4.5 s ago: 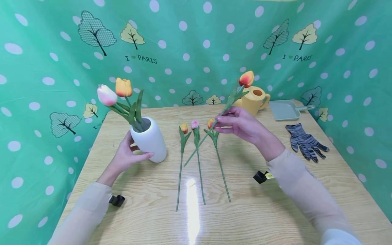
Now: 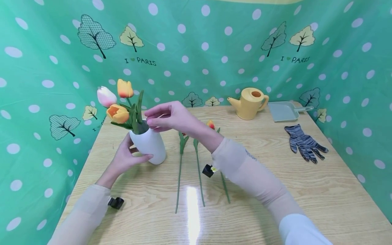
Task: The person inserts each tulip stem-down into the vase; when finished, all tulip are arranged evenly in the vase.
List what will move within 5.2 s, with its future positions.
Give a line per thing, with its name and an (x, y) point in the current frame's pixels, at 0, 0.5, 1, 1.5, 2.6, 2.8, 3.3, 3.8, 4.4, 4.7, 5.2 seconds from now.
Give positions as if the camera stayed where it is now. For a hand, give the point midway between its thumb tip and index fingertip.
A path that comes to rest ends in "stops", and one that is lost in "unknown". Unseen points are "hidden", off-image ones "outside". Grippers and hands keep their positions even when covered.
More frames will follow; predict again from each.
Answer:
orange-red tulip: (214, 133) (214, 133) (214, 133) (214, 133) (214, 133) (214, 133) (214, 133) (217, 151) (216, 151) (218, 150) (219, 150)
right hand: (143, 119) (171, 113) (199, 118) (214, 131) (221, 155) (220, 155) stops

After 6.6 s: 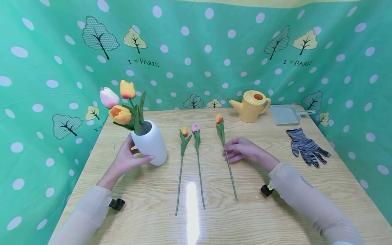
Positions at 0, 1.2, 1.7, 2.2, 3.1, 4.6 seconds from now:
orange-red tulip: (224, 146) (233, 135) (237, 134) (236, 130) (227, 118) (217, 100)
right hand: (223, 150) (229, 138) (232, 139) (232, 134) (221, 121) (203, 104)

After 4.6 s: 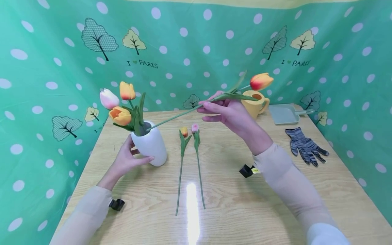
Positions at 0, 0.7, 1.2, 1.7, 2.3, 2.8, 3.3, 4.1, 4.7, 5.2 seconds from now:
orange-red tulip: (216, 99) (203, 98) (191, 100) (182, 91) (172, 92) (160, 98) (152, 105) (147, 118) stops
right hand: (202, 104) (188, 107) (177, 109) (170, 100) (162, 103) (152, 107) (147, 117) (147, 119) (167, 117) (188, 127)

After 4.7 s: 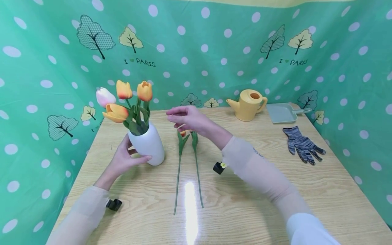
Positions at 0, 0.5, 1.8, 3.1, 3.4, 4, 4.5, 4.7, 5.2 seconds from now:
pink tulip: (195, 153) (195, 153) (195, 153) (196, 154) (196, 154) (199, 152) (208, 148) (211, 146) (217, 136)
right hand: (164, 116) (186, 127) (197, 160) (193, 163) (193, 163) (194, 161) (205, 151) (209, 151) (214, 144)

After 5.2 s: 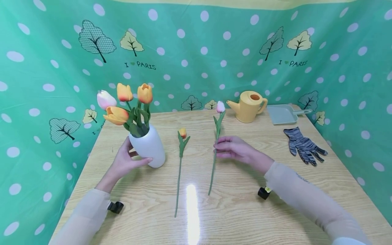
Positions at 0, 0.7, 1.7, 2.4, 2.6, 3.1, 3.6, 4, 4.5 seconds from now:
pink tulip: (217, 137) (230, 132) (237, 128) (228, 122) (227, 121) (218, 115) (217, 111) (210, 108) (200, 107)
right hand: (214, 146) (223, 139) (227, 131) (219, 127) (216, 126) (206, 119) (205, 114) (197, 113) (186, 112)

